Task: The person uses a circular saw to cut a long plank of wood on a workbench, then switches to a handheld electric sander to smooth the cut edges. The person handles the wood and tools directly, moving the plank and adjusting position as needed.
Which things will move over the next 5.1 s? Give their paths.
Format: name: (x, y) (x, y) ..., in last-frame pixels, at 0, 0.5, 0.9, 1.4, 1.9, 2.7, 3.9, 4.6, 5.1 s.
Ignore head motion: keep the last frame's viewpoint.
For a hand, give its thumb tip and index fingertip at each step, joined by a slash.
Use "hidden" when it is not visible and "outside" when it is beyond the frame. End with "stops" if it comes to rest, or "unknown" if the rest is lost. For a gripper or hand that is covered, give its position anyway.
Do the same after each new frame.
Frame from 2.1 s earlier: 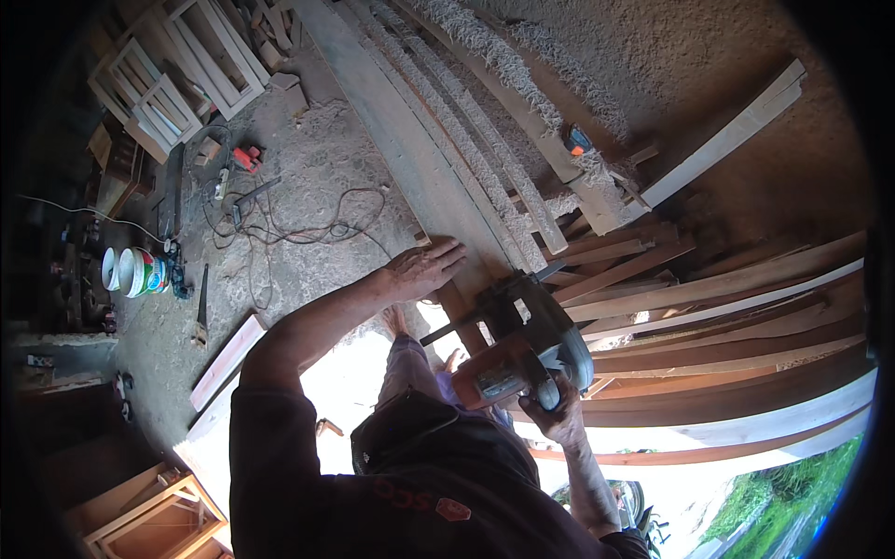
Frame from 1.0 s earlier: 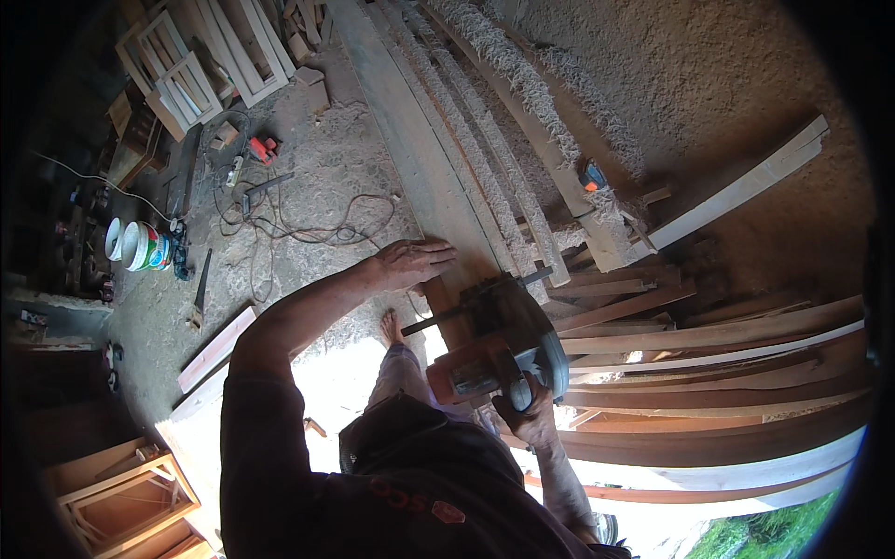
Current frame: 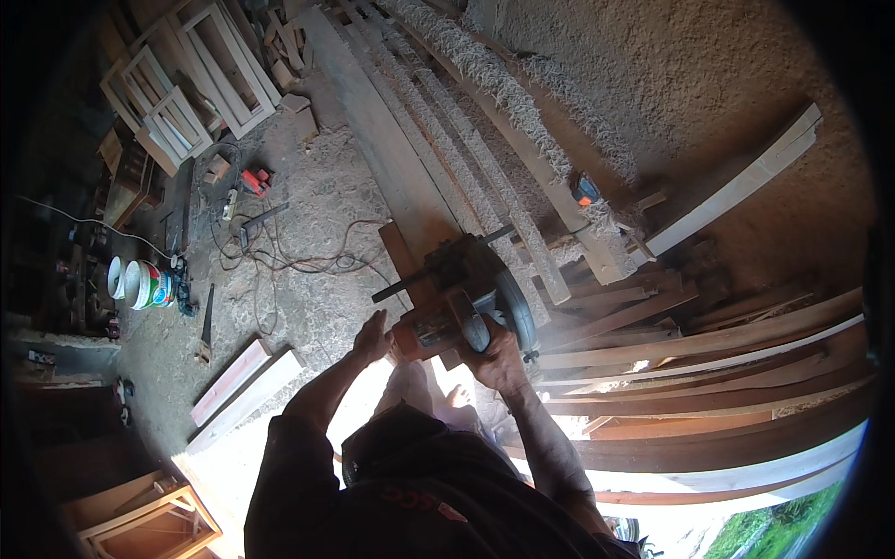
circular saw: (461, 300) (456, 274) (442, 245) (432, 217) (414, 193) (388, 156) (367, 111) (356, 90) (350, 80)
left hand: (397, 333)/(388, 309) (484, 411)/(495, 391) (453, 412)/(460, 404) (416, 372)/(417, 371) (366, 342)/(365, 337) (294, 289)/(293, 287) (308, 132)/(325, 148) (298, 110)/(312, 125) (293, 97)/(312, 109)
right hand: (459, 344)/(466, 324) (437, 310)/(441, 268) (405, 278)/(418, 238) (395, 248)/(395, 225) (378, 223)/(386, 189) (360, 175)/(362, 163) (346, 122)/(353, 107) (325, 95)/(338, 79) (312, 84)/(332, 67)

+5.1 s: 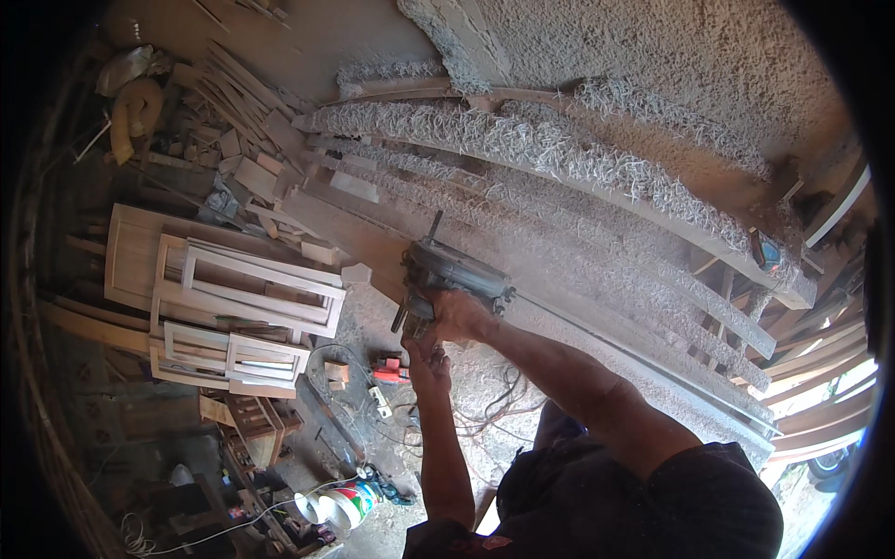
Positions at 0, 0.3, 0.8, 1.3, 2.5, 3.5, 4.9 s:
circular saw: (447, 281) (434, 273) (412, 259) (388, 247) (353, 225) (328, 218) (300, 206)
left hand: (401, 342)/(428, 332) (388, 333)/(414, 324) (367, 315)/(394, 311) (354, 302)/(377, 299) (323, 276)/(345, 276) (301, 260)/(320, 257) (293, 242)/(308, 244)
right hand: (427, 339)/(419, 290) (410, 325)/(401, 284) (392, 297)/(381, 271) (368, 281)/(363, 257) (333, 255)/(327, 233) (308, 243)/(308, 227) (294, 223)/(294, 208)

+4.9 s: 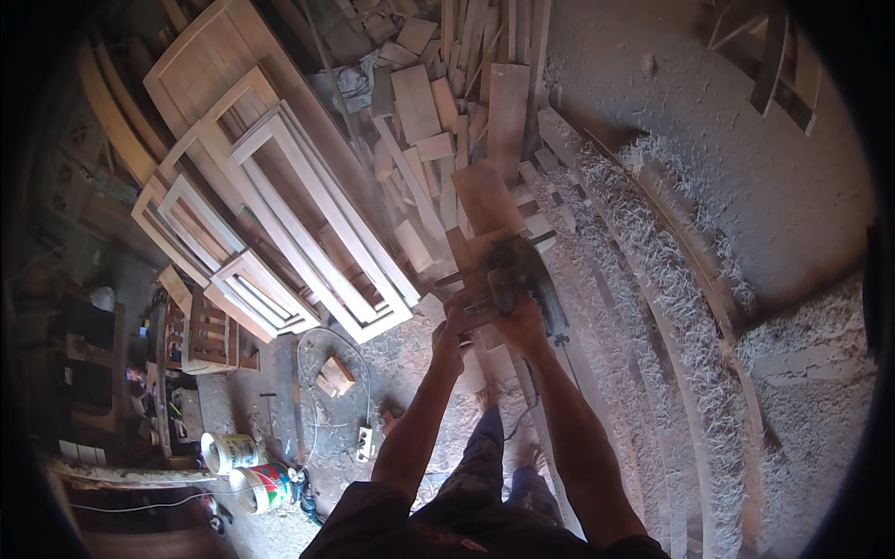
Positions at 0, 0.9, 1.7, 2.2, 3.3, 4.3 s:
circular saw: (506, 279) (491, 242) (491, 232) (430, 340) (411, 371) hidden
left hand: (452, 310)/(464, 321) (441, 262)/(455, 274) (433, 268)/(442, 259) (384, 396)/(395, 385) (457, 489)/(447, 484) (456, 481)/(451, 477)
right hand: (490, 314)/(501, 281) (479, 256)/(489, 248) (486, 281)/(494, 254) (426, 400)/(438, 366) (427, 401)/(419, 392) (466, 395)/(463, 388)

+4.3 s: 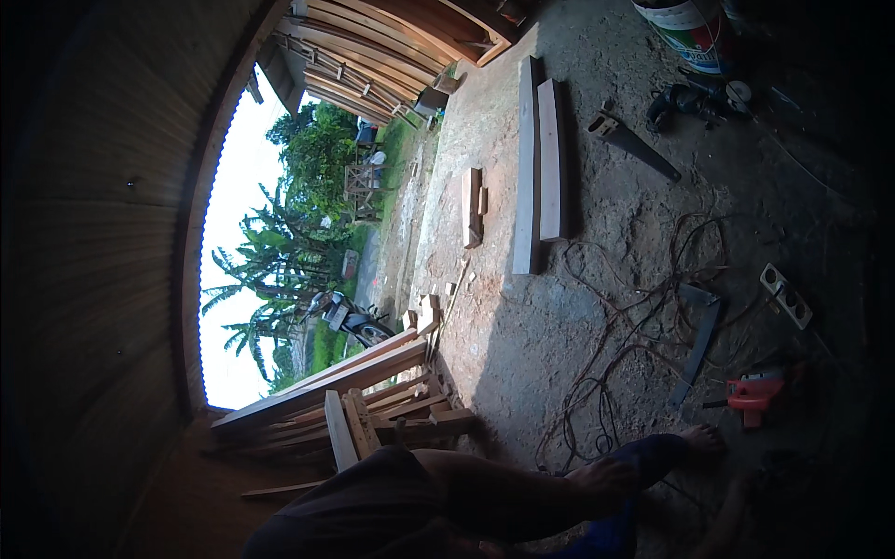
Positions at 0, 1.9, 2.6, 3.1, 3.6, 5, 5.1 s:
long wooden plank: hidden (507, 556) (397, 502) (364, 457) (379, 450) (379, 506) (379, 509)
thin wood strip: hidden outside (293, 489) (298, 425) (294, 388) hidden hidden
left hand: (614, 504)/(630, 491) outside outside (364, 477)/(381, 485) (368, 478)/(382, 484) (408, 509)/(445, 505) (407, 511)/(446, 505)
right hand: (741, 470)/(753, 467) outside (295, 477)/(290, 484) (303, 410)/(300, 413) (298, 391)/(297, 392) (346, 412)/(357, 409) (346, 416)/(357, 414)

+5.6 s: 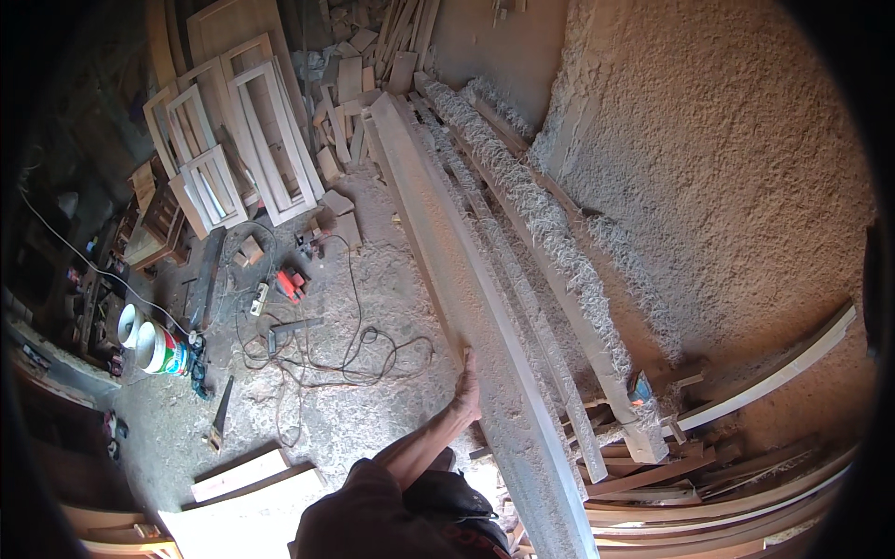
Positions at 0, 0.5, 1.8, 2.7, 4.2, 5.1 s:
long wooden plank: (475, 321) (487, 346) (486, 403) (484, 372) (548, 409) (541, 441)
left hand: (468, 351)/(500, 355) (451, 319)/(490, 318) (506, 519)/(538, 506) (506, 459)/(499, 425) outside (536, 505)/(575, 485)
right hand: (588, 533)/(592, 531) outside (542, 518)/(528, 501) (633, 460)/(663, 436) unknown

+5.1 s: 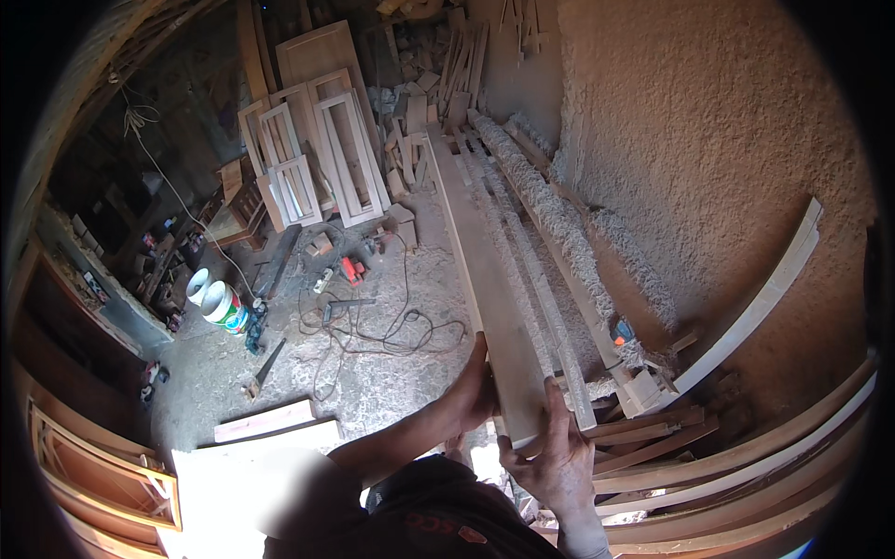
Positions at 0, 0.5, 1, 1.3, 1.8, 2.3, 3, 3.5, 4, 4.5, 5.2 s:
long wooden plank: (487, 279) (489, 309) (496, 308) (502, 274) (507, 300) stops
red electric planer (sander): (351, 268) (351, 268) (351, 268) (351, 268) (351, 268) (351, 268) (361, 282) (353, 258) (392, 235) (495, 361) (514, 413)
left hand: (480, 332)/(527, 351) (498, 381)/(494, 385) (403, 430)/(406, 435) (356, 445)/(358, 455) (330, 364)/(335, 369) (340, 385)/(347, 394) (334, 362)/(341, 372) (300, 361)/(305, 371) (377, 343)/(386, 343) (408, 401)/(412, 395) (425, 432)/(429, 431)
right hand: (505, 445)/(554, 387) (504, 479)/(534, 445) (489, 413)/(510, 380) (478, 331)/(496, 301) (415, 271)/(417, 256) (361, 272)/(363, 269) (358, 286)/(360, 280) (347, 259)/(351, 255) (388, 240)/(392, 242) (514, 359)/(514, 379) (528, 421)/(524, 434)

